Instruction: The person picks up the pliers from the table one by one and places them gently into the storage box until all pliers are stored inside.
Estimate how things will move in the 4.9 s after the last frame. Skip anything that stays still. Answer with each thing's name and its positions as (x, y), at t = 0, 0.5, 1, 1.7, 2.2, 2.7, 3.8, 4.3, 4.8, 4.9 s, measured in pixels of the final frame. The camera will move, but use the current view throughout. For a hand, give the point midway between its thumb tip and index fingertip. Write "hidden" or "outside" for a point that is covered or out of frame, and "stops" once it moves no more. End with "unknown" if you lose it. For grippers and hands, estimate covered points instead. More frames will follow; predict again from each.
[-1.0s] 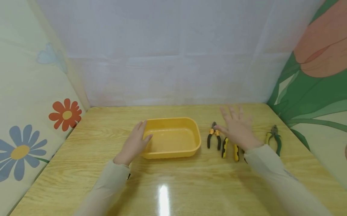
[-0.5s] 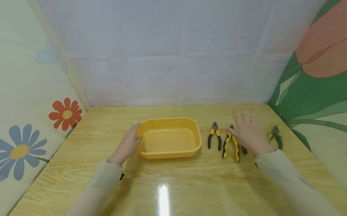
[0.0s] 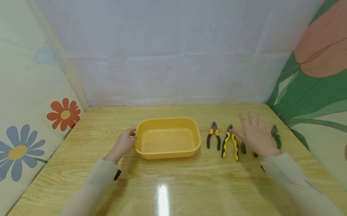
right hand: (239, 120) (246, 123) (255, 126) (266, 132) (271, 133) (273, 136) (271, 137) (275, 140) stops

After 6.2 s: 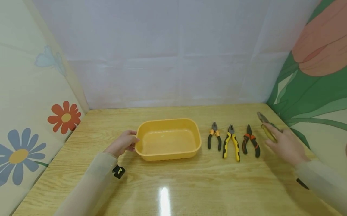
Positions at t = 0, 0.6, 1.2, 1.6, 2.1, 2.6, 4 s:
green and yellow handled pliers: (268, 125) (259, 124) (249, 122) (243, 123) (237, 122) (228, 122) (205, 124)
right hand: (270, 131) (261, 130) (253, 130) (247, 131) (241, 132) (232, 133) (209, 135)

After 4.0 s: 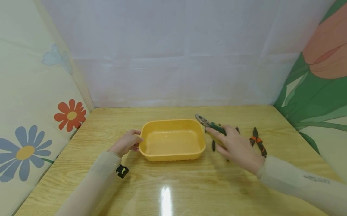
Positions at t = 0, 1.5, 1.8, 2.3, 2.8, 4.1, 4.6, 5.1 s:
green and yellow handled pliers: (210, 125) (191, 129) (185, 130) (179, 133) (173, 135) (167, 140) (166, 143) (169, 145)
right hand: (215, 137) (195, 140) (191, 141) (184, 143) (179, 145) (171, 147) (170, 152) (175, 145)

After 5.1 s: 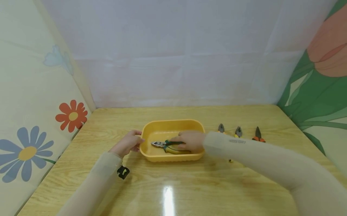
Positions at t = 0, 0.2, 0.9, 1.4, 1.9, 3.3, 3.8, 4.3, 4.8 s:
right hand: (176, 145) (181, 140) (190, 137) (197, 138) (205, 137) (222, 137) (228, 139) (235, 141) (242, 140)

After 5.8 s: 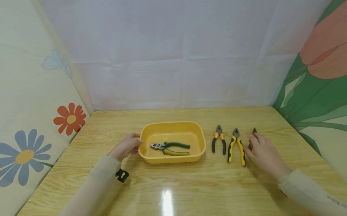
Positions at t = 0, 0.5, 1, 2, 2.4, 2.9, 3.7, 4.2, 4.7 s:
right hand: (250, 142) (254, 142) (255, 145) (255, 145) (257, 144) (260, 143) (259, 139) (257, 139) (254, 139)

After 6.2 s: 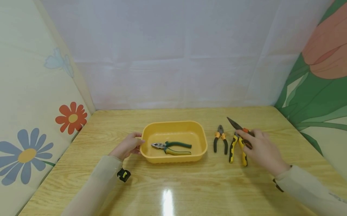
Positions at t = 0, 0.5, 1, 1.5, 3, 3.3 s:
black and red needle-nose pliers: (242, 131) (236, 131) (230, 132) (224, 131) (210, 130) (207, 130)
right hand: (244, 138) (238, 139) (232, 140) (227, 138) (213, 137) (209, 138)

